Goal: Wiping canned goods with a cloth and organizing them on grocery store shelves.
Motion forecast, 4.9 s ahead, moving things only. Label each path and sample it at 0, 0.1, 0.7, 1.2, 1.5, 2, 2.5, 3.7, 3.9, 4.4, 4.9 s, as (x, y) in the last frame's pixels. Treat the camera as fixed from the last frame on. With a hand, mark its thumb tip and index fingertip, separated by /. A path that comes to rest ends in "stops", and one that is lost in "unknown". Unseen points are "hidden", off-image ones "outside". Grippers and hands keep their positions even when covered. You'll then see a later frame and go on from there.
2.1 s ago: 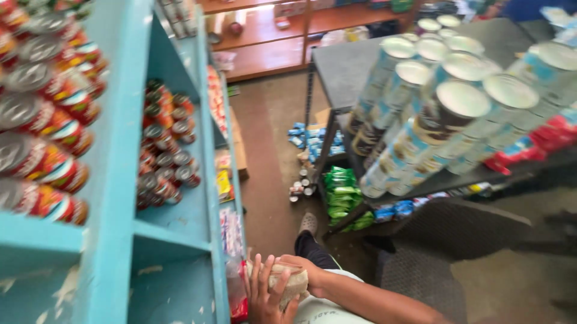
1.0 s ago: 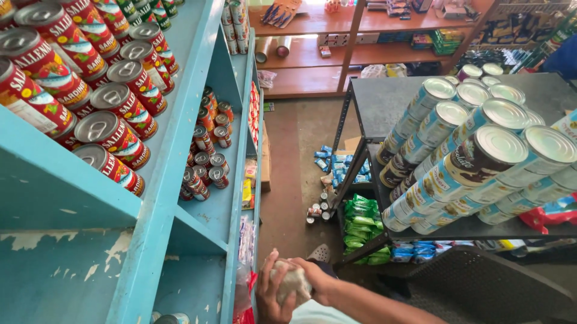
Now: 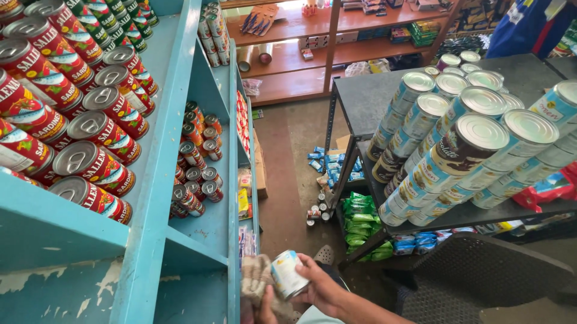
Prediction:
beige cleaning cloth: (256, 281) (255, 278) (260, 269) (274, 270) (271, 276) (265, 269) (262, 259) (271, 272) (282, 292) (274, 281) (261, 268)
light blue Doreen milk can: (289, 274) (287, 282) (290, 288) (295, 273) (289, 276) (290, 274) (300, 268) (297, 276) (290, 276) (301, 261) (303, 274)
left hand: (270, 289)/(254, 269) (269, 290)/(261, 274) (270, 277)/(242, 256) (285, 280)/(257, 260) (259, 273)/(276, 254) (267, 277)/(279, 265) (272, 264)/(269, 246) (262, 278)/(277, 255) (261, 270)/(282, 256) (291, 288)/(267, 264) (261, 272)/(276, 257)
right hand: (297, 267)/(292, 256) (293, 278)/(282, 263) (288, 269)/(277, 265) (291, 258)/(281, 249) (293, 256)/(280, 247) (290, 262)/(288, 241) (302, 242)/(287, 236) (305, 252)/(279, 243) (295, 246)/(279, 248) (309, 248)/(294, 235) (311, 249)/(285, 244)

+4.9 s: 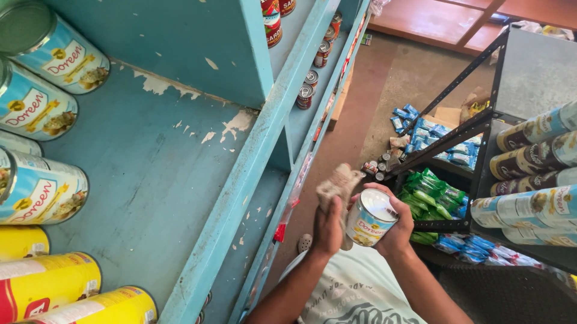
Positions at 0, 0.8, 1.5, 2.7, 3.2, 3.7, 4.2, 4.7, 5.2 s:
beige cleaning cloth: (338, 191) (335, 205) (326, 191) (337, 220) (330, 223) (339, 236) (338, 196) (325, 234) (311, 233)
light blue Doreen milk can: (371, 218) (372, 210) (342, 216) (352, 215) (336, 217) (352, 210) (346, 228) (337, 220) (329, 221)
left hand: (340, 194)/(355, 189) (332, 215)/(335, 198) (312, 190)/(331, 186) (323, 204)/(344, 202) (328, 205)/(348, 205) (328, 210)/(344, 206) (321, 193)/(339, 196) (317, 210)/(338, 208) (307, 217)/(317, 210)
right hand: (395, 200)/(365, 183) (395, 198)/(377, 182) (353, 207)/(337, 196) (359, 210)/(354, 191) (331, 234)/(346, 196) (344, 228)/(358, 189) (341, 247)/(346, 207) (334, 241)/(341, 199) (321, 242)/(335, 202)

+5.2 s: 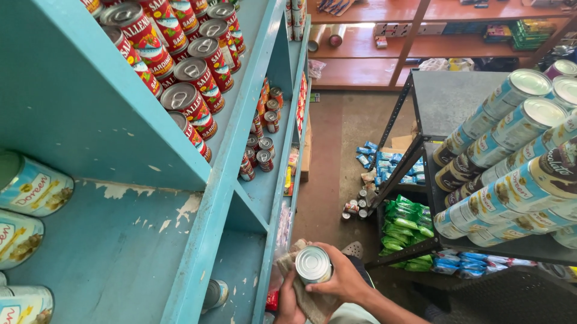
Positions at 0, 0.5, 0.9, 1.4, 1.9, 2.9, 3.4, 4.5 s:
beige cleaning cloth: (302, 283) (326, 275) (331, 266) (347, 273) (352, 276) (362, 273) (334, 260) (311, 257)
light blue Doreen milk can: (314, 265) (332, 252) (345, 266) (346, 260) (355, 261) (362, 253) (356, 262) (358, 248)
left hand: (293, 268)/(303, 257) (338, 285)/(333, 269) (335, 274)/(331, 260) (350, 283)/(347, 263) (356, 283)/(354, 267) (360, 276)/(364, 259) (337, 264)/(333, 251) (309, 253)/(312, 252)
right hand: (308, 291)/(313, 245) (328, 271)/(333, 236) (337, 286)/(337, 249) (341, 284)/(341, 244) (354, 282)/(347, 245) (358, 276)/(354, 242) (360, 284)/(347, 244) (352, 261)/(365, 228)

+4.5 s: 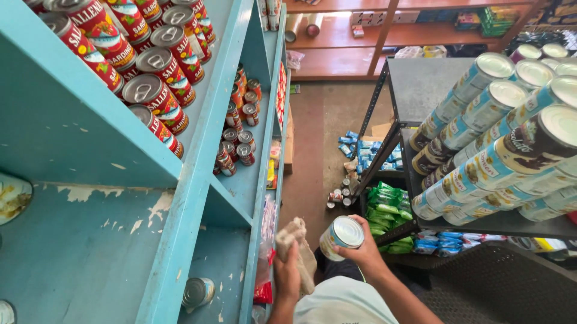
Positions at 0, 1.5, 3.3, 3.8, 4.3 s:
beige cleaning cloth: (296, 250) (284, 251) hidden hidden (287, 254)
light blue Doreen milk can: (342, 238) (312, 269) (312, 264) (307, 266) (317, 264)
left hand: (293, 246)/(297, 245) (290, 264)/(285, 237) unknown
right hand: (336, 252)/(348, 219) (308, 281)/(309, 270) (312, 275)/(313, 243) (307, 269)/(306, 249) (318, 264)/(322, 253)

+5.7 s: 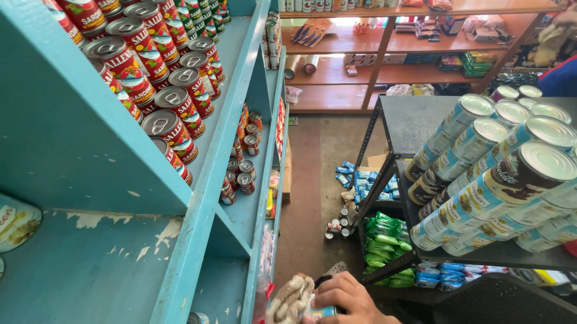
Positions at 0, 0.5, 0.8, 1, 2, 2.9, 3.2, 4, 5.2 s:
beige cleaning cloth: (290, 299) hidden hidden hidden (337, 294) (331, 298) (344, 303) (325, 289) (291, 291)
light blue Doreen milk can: (321, 309) (325, 301) (338, 295) (335, 293) (341, 284) (344, 284) (335, 285) (344, 296) (351, 274)
right hand: (316, 320)/(316, 311) (302, 310)/(312, 273) (331, 313)/(326, 268) (329, 319)/(327, 273) (335, 301)/(326, 277) (339, 308)/(336, 266) (339, 313)/(334, 274) (344, 319)/(333, 275) (340, 305)/(345, 252)

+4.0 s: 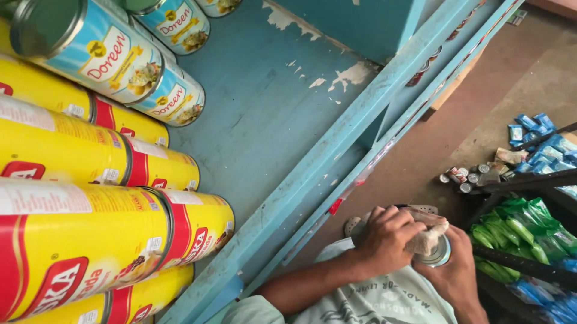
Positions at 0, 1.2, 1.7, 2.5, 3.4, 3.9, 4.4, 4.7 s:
beige cleaning cloth: (426, 232) (387, 210) (409, 197) (387, 203) (290, 224) (314, 265) (88, 24) (258, 50)
light blue Doreen milk can: (432, 249) (461, 240) (427, 244) (401, 229) (347, 216) (373, 213) outside outside
left hand: (419, 244)/(425, 229) (391, 199)/(389, 189) (395, 204)/(417, 208) (376, 205)/(398, 206) (296, 225)/(310, 192) (323, 267)/(298, 217) (166, 74)/(40, 31) (253, 79)/(233, 64)
right hand: (415, 264)/(435, 226) (426, 254)/(471, 217) (410, 255)/(437, 219) (398, 253)/(401, 208) (353, 253)/(333, 183) (390, 258)/(340, 168) outside outside

